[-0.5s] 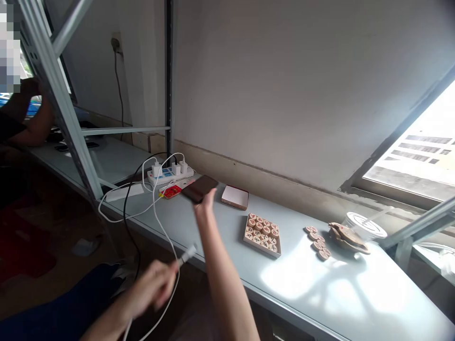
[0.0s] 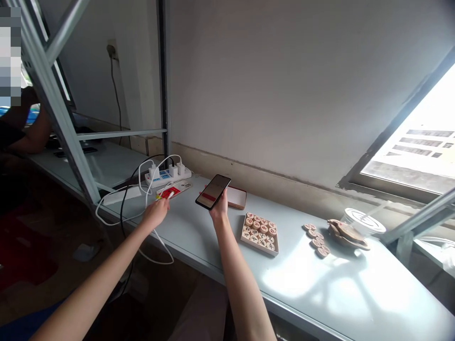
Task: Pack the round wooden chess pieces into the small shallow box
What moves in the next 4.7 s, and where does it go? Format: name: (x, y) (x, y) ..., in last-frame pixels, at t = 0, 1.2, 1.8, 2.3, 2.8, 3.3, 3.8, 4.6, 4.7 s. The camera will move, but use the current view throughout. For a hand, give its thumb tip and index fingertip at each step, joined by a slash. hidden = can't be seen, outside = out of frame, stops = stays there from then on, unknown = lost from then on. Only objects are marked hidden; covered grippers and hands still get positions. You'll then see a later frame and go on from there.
black smartphone: (213, 191) (205, 201) (201, 200) (198, 199) (203, 203) (203, 202) (213, 204) (217, 208) (217, 210)
white charging cable: (167, 256) (148, 226) stops
clear phone case with red card: (173, 191) (188, 205) (191, 212) (194, 209) (199, 212) (203, 206) (213, 206) (216, 211) (216, 212)
left hand: (168, 201)/(169, 211) (187, 211)/(185, 193) (180, 196)/(187, 188) (197, 190)/(198, 190) (200, 190)/(198, 193) (201, 191)/(202, 196) (208, 196)/(210, 191) (210, 212)/(214, 204) (208, 222)/(214, 207)
right hand: (226, 188)/(214, 184) (218, 194)/(207, 191) unknown

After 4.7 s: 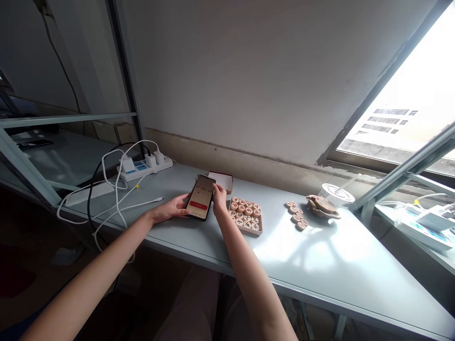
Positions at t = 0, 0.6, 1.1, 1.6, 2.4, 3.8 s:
black smartphone: (201, 197) (196, 191) (198, 189) (197, 190) (187, 199) (186, 224)
white charging cable: (124, 223) (124, 223) (124, 223) (124, 223) (132, 254) (146, 254)
clear phone case with red card: (200, 199) (196, 195) (198, 191) (197, 193) (187, 202) (186, 225)
left hand: (191, 211)/(197, 194) (187, 202)/(195, 191) (191, 206)/(196, 191) (187, 197)/(194, 193) (160, 209)/(157, 211) (182, 189)/(186, 190)
right hand: (214, 182)/(210, 184) (203, 205)/(199, 193) (199, 207)/(200, 192) (200, 210)/(200, 194) (198, 192)/(190, 198) (190, 196)/(190, 198)

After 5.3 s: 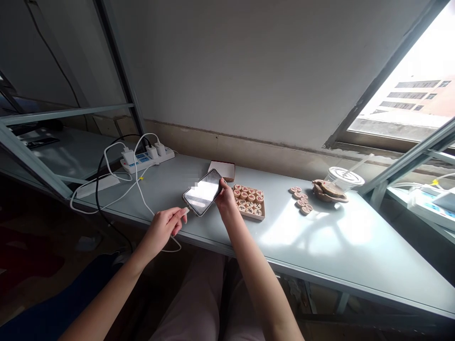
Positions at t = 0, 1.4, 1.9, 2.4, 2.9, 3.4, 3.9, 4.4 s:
black smartphone: (203, 192) (186, 184) (166, 178) stops
white charging cable: (178, 246) (175, 252) (160, 246) (153, 247) stops
clear phone case with red card: (203, 194) (185, 187) (166, 180) (166, 177) hidden hidden hidden hidden
round wooden chess piece: hidden hidden hidden hidden hidden (305, 196) (246, 197) (245, 196)
left hand: (187, 210)/(183, 223) (166, 199)/(167, 203) (147, 195)/(151, 186) (165, 182)/(162, 172) (238, 176)/(237, 177) (241, 184)/(239, 188) (234, 192)/(234, 192) (241, 194)/(235, 199)
right hand: (221, 180)/(220, 178) (200, 170)/(200, 170) (170, 160)/(179, 156) (283, 182)/(279, 176) (298, 197)/(298, 194) (302, 197)/(299, 196) (246, 203)/(244, 199) (251, 198)/(249, 196)

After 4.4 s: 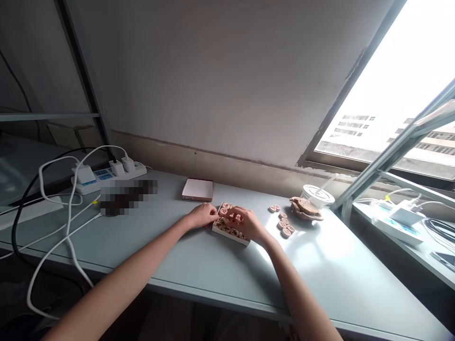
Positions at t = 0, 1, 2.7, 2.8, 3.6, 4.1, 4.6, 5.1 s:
left hand: (218, 216)/(211, 222) (229, 216)/(215, 226) (154, 183)/(143, 174) (153, 187)/(143, 175) (155, 192)/(147, 178) (149, 181)/(148, 175) (139, 185)/(143, 183) (132, 181)/(136, 179)
right hand: (228, 221)/(226, 218) (263, 206)/(261, 200) (270, 210)/(267, 207) (269, 210)/(266, 206) (269, 212)/(264, 206) (268, 211)/(264, 206) stops

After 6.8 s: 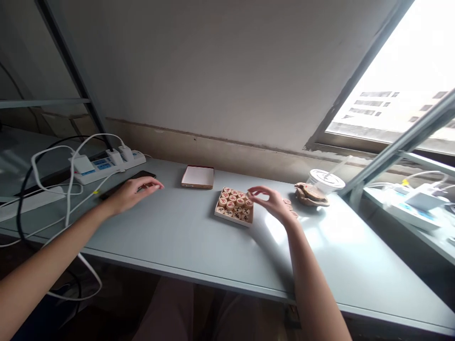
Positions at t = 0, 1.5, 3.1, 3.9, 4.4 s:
left hand: (160, 186)/(163, 188) (222, 205)/(213, 213) (103, 208)/(113, 200) (102, 203)/(111, 197) (203, 213)/(195, 219)
right hand: (250, 198)/(249, 195) (255, 201)/(253, 198) (249, 214)/(246, 214) (252, 201)/(251, 205) (281, 206)/(278, 207)

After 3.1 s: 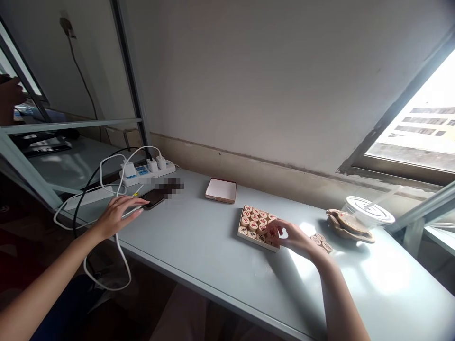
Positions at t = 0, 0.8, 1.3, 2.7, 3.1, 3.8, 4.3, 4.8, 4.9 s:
round wooden chess piece: hidden hidden (305, 234) (248, 228) (251, 228) (244, 221) stops
round wooden chess piece: hidden hidden hidden (317, 246) (317, 246) (272, 227) (255, 225) stops
left hand: (142, 210)/(149, 204) (143, 206)/(149, 201) (226, 228)/(217, 233) (241, 225)/(237, 236) (241, 226)/(235, 237) (244, 218)/(236, 226) stops
right hand: (273, 237)/(269, 236) (277, 223)/(275, 227) (309, 234)/(305, 234) (249, 233)/(247, 228) (254, 229)/(251, 229) (272, 230)/(271, 225) (257, 228)/(256, 228) (324, 253)/(319, 249) (326, 258)/(318, 255)

